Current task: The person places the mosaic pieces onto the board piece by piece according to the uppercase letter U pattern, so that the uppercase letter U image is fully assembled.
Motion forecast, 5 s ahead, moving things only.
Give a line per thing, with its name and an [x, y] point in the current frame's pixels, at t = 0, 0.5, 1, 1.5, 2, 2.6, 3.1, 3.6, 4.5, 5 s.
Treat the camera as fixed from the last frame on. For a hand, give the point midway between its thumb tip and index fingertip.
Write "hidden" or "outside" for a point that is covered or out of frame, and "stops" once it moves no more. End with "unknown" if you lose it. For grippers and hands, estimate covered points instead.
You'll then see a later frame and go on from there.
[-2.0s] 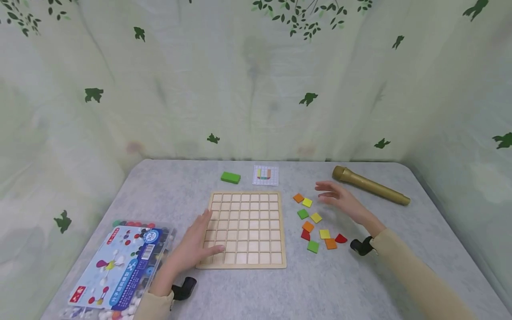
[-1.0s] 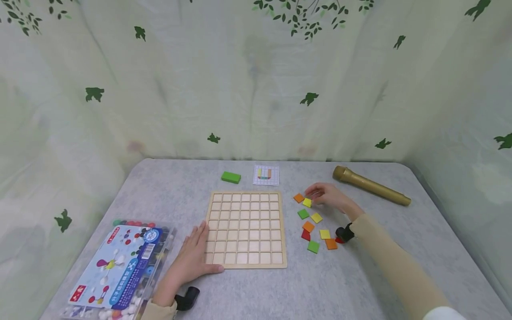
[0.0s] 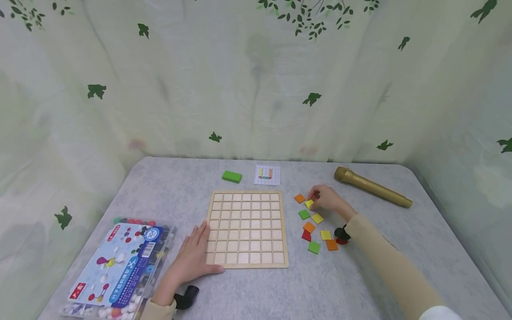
yellow square tile: [309, 204] [304, 202] [267, 200] [235, 201] [226, 205] stops
right hand: [302, 203] [297, 199] [260, 197] [230, 198] [221, 202] [222, 201] [249, 194] [286, 197] [310, 212] [311, 216]

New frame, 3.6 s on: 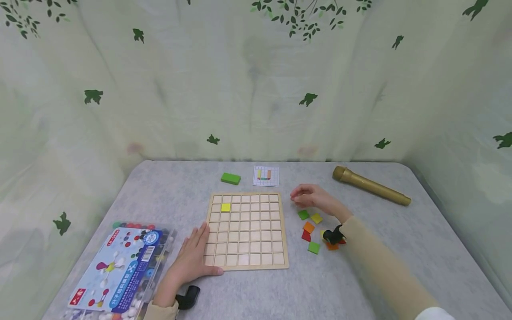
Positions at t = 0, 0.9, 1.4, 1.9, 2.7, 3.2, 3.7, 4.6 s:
yellow square tile: [317, 218] [316, 218] [317, 217] [314, 216] [269, 212] [245, 210] [229, 212] [224, 216]
right hand: [285, 198] [308, 212] [310, 216] [305, 213] [260, 209] [238, 207] [222, 209] [221, 213]

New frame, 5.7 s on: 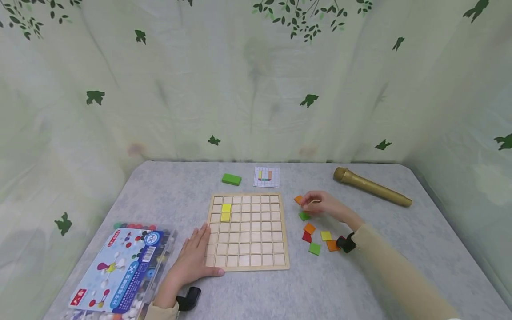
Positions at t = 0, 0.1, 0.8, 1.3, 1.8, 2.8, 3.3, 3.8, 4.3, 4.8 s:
yellow square tile: [326, 236] [326, 236] [326, 236] [326, 236] [326, 236] [290, 227] [259, 222] [236, 223] [224, 226] [224, 227]
right hand: [293, 206] [300, 208] [321, 216] [319, 232] [317, 234] [281, 225] [251, 219] [228, 220] [217, 223] [221, 219]

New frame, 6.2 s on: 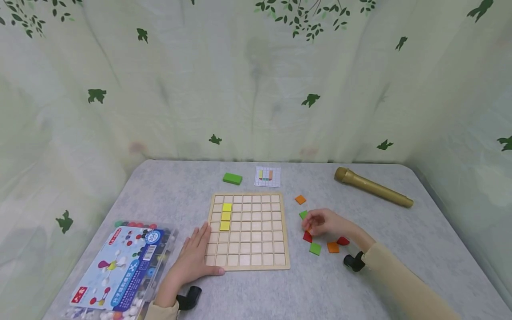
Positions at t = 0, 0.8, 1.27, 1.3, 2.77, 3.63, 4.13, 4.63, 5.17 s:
red quarter-circle tile: [307, 236] [307, 236] [305, 237] [305, 237] [255, 229] [223, 236] stops
right hand: [298, 230] [298, 237] [298, 236] [298, 236] [249, 227] [217, 234] [220, 234] [220, 233] [257, 217]

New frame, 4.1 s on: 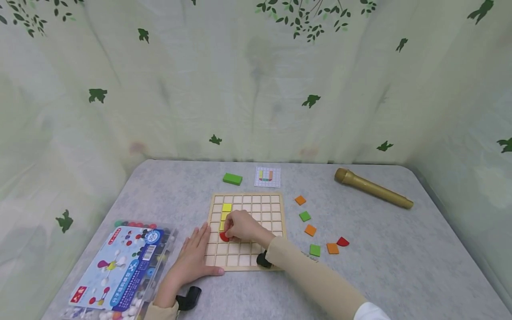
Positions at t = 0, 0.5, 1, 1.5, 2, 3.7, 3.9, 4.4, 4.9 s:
green square tile: [305, 216] [305, 216] [305, 216] [305, 216] [305, 215] [287, 222] [278, 227] [252, 233] [236, 235]
right hand: [220, 234] [220, 233] [257, 217] [296, 210] [299, 212] [280, 219] [270, 223] [245, 230] [229, 231]

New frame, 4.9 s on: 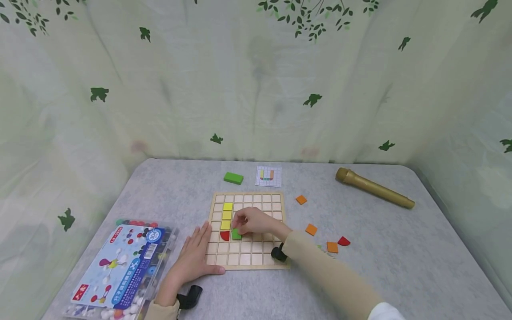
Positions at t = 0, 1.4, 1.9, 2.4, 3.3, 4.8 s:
green square tile: [315, 249] [315, 249] [315, 249] [315, 249] [315, 250] [270, 233]
right hand: [230, 230] [272, 221] [303, 225] [308, 237] [306, 250] [263, 228]

